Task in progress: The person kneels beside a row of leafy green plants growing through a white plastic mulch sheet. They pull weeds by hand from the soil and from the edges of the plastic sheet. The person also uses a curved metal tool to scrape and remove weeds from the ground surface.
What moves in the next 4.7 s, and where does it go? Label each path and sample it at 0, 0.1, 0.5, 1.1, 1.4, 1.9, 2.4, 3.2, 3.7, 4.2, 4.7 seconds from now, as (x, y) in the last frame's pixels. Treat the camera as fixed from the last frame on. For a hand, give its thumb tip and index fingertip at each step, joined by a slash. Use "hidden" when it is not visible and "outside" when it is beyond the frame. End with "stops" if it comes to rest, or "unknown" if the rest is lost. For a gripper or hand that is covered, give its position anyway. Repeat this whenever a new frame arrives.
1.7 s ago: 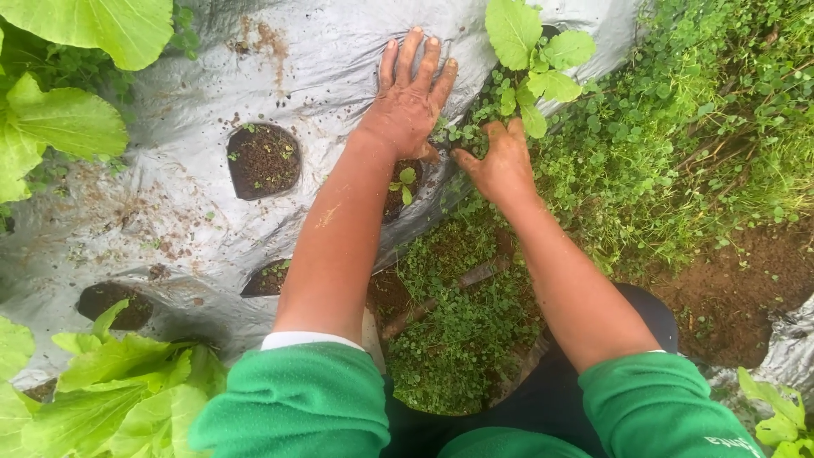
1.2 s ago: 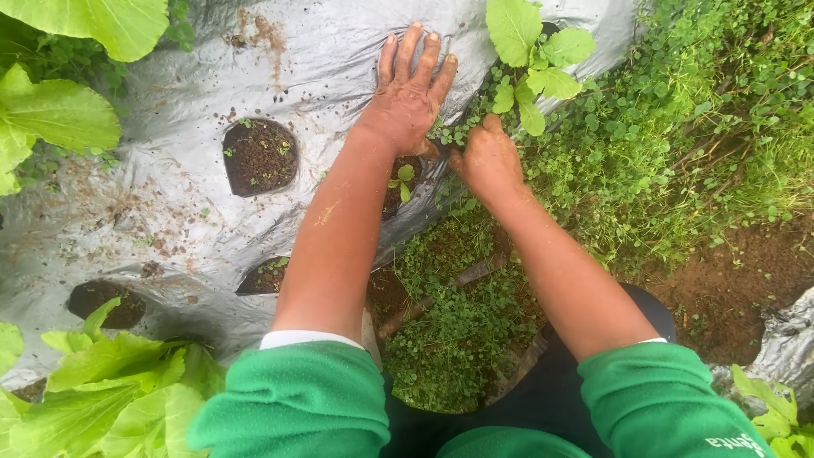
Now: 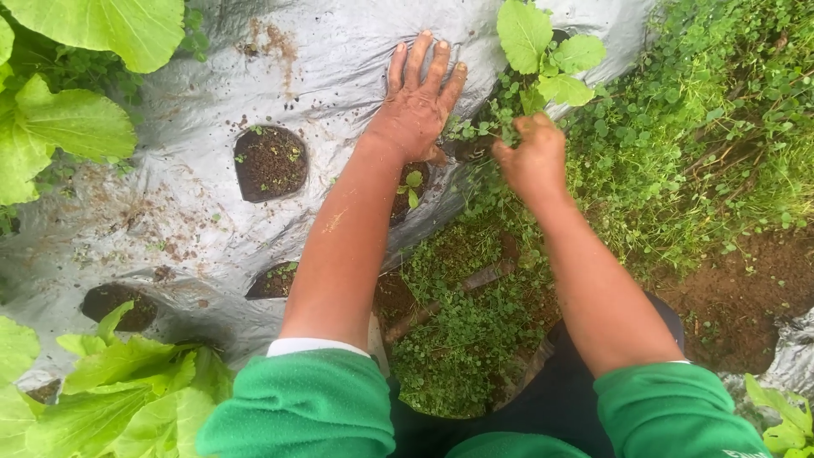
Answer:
clump of clover-like weeds: (488, 127) (502, 143) (592, 203) hidden hidden hidden hidden hidden hidden hidden hidden
small weed sprigs: hidden hidden hidden hidden hidden hidden hidden (503, 100) (510, 94) (486, 124) (474, 135)
left hand: (443, 162)/(463, 64) (442, 162)/(463, 65) (441, 162)/(463, 64) (429, 151)/(463, 68) (424, 138)/(460, 69) (426, 141)/(459, 66) (456, 143)/(463, 64) (452, 127)/(462, 67) stops
right hand: (496, 146)/(502, 141) (506, 149)/(517, 130) (613, 203)/(621, 193) (441, 147)/(461, 117) (440, 120)/(442, 141) (444, 138)/(445, 151) (586, 233)/(601, 231) (494, 127)/(509, 100) (500, 113)/(513, 96) (501, 130)/(485, 121) (480, 133)/(476, 125)

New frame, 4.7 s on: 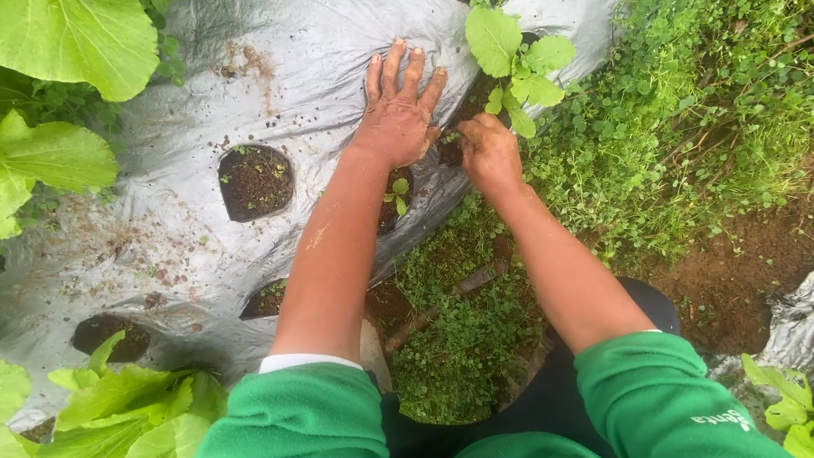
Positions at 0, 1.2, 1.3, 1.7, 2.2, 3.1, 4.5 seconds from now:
muddy curved sickle with wooden handle: (446, 299) (446, 299) (446, 299) (446, 299) (446, 299) (451, 312) (366, 283)
small weed sprigs: (458, 137) (475, 129) (484, 155) hidden hidden hidden hidden
left hand: (436, 131)/(442, 71) (439, 131)/(443, 71) (439, 130)/(443, 70) (441, 132)/(427, 104) unknown
right hand: (464, 134)/(459, 127) (492, 140)/(475, 128) (492, 156)/(482, 147) (508, 231)/(512, 215) (499, 271)/(494, 261) (516, 245)/(513, 234) (430, 281)/(433, 283)

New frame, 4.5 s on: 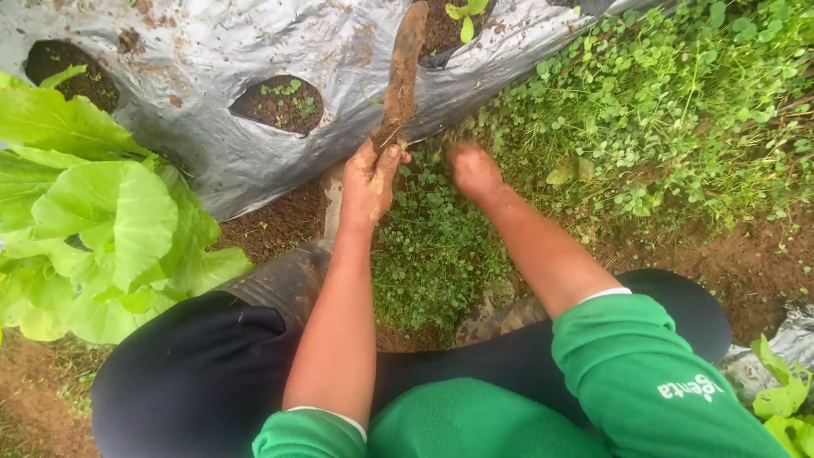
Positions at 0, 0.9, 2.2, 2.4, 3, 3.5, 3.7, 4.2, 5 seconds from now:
muddy curved sickle with wooden handle: (393, 121) (381, 121) (413, 108) (417, 115) (418, 119) (420, 125) (428, 124) (457, 126) (487, 148)
bunch of grassy green weeds: hidden hidden hidden hidden (584, 106) (617, 75) (601, 96) (652, 178) hidden
left hand: (394, 145)/(405, 145) (384, 147)/(395, 144) (416, 131)/(428, 137) (417, 136)/(426, 138) (412, 142)/(420, 145) (423, 146)/(430, 154) (427, 148)/(432, 147) (446, 148)/(448, 151) (487, 168)/(484, 178)
right hand: (454, 165)/(456, 170) (433, 179)/(436, 175) (514, 201)/(522, 200) (477, 160)/(485, 127) (492, 184)/(492, 191) (562, 125)/(551, 91) (562, 117)/(562, 112) (613, 226)/(611, 232) (632, 107)/(632, 84)

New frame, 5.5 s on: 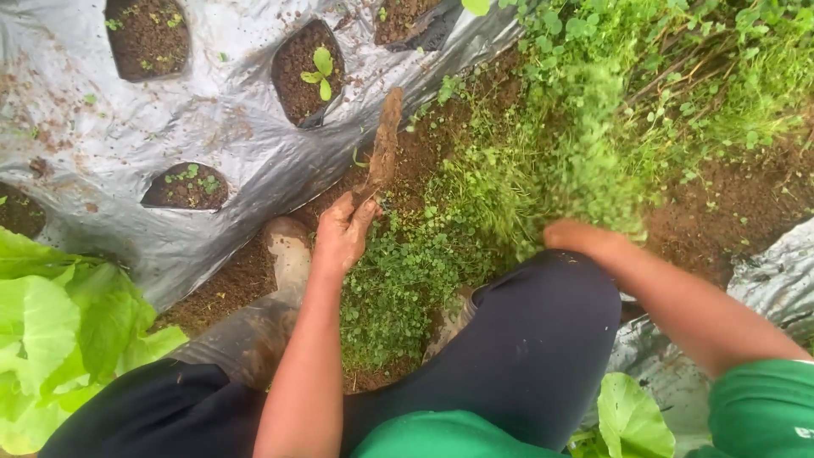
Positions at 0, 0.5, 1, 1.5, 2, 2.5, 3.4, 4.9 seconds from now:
muddy curved sickle with wooden handle: (373, 184) (355, 192) (374, 171) (424, 122) (459, 41) outside (436, 58) (466, 34)
tuft of green weeds: (464, 92) (452, 90) (483, 196) (533, 211) hidden hidden hidden hidden
left hand: (365, 203)/(372, 205) (355, 212)/(362, 218) (369, 193)/(378, 201) (431, 155)/(430, 168) (471, 69)/(448, 120) (418, 40)/(419, 66) (435, 79)/(435, 102) (465, 61)/(463, 81)
right hand: (538, 243)/(542, 245) (461, 108)/(483, 86) (505, 204)/(519, 212) (529, 84)/(539, 44) (560, 131)/(570, 148) (494, 113)/(513, 92) (527, 52)/(545, 32) (717, 67)/(724, 38)

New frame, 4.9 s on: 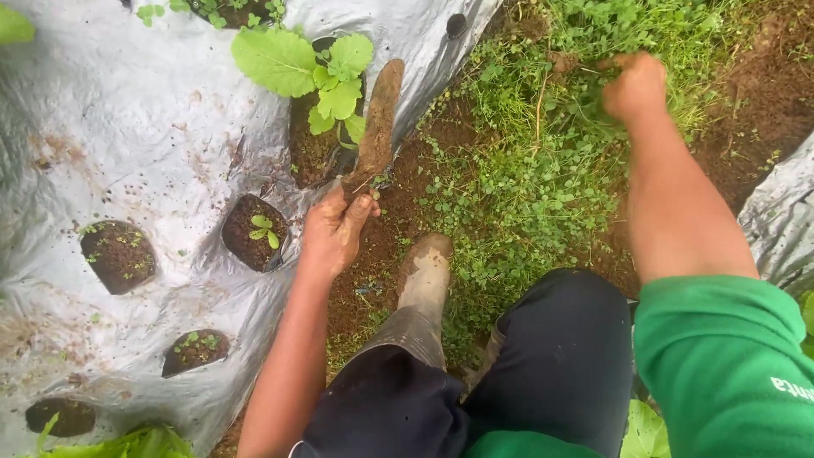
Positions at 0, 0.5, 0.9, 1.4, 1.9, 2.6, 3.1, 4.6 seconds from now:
muddy curved sickle with wooden handle: (361, 176) (356, 183) (362, 177) (359, 187) (356, 192) (402, 147) (438, 100) outside
left hand: (366, 200)/(376, 207) (360, 204)/(351, 220) (364, 203)/(371, 216) (354, 212)/(363, 214) (351, 210)/(362, 216) (395, 174)/(402, 184) (426, 124)/(433, 136) outside
right hand: (599, 102)/(597, 74) (458, 59)/(489, 9) (490, 82)/(486, 65) (525, 140)/(528, 149) (435, 157)/(448, 136) (526, 124)/(525, 127) (540, 138)/(534, 111) (676, 47)/(670, 41)

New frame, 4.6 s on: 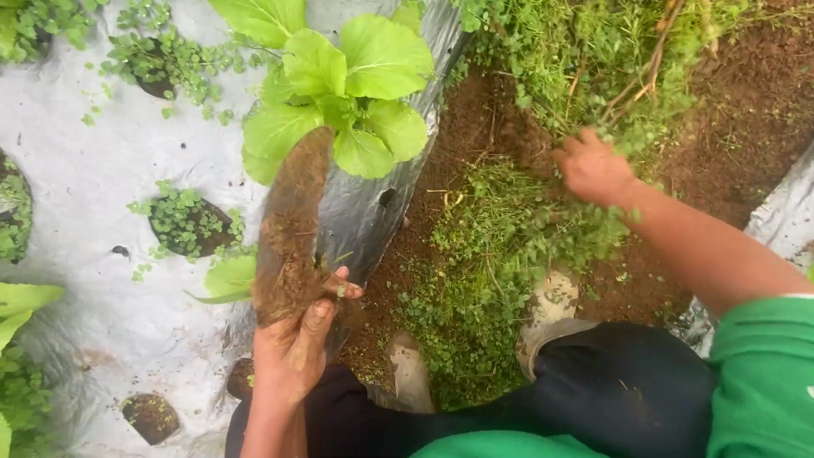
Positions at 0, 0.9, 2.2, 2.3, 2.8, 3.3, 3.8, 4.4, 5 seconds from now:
muddy curved sickle with wooden handle: (295, 280) (372, 218) (366, 222) (367, 219) (368, 214) (360, 214) (354, 225) (297, 219) (6, 402)
handful of leafy weeds: hidden hidden hidden outside outside (568, 10) (598, 1) hidden hidden
left hand: (326, 305)/(339, 286) (398, 237)/(415, 238) (398, 248)/(414, 246) (400, 247)/(416, 245) (404, 242)/(418, 235) (399, 246)/(407, 229) (393, 254)/(392, 230) (352, 236)/(370, 234) (88, 402)/(131, 381)
right hand: (576, 183)/(571, 176) (508, 47)/(491, 27) (559, 64)/(535, 60) (557, 58)/(540, 53) (529, 30)/outside (587, 66)/(560, 73) (552, 83)/(562, 25) (535, 88)/(532, 87) (538, 112)/(542, 80)

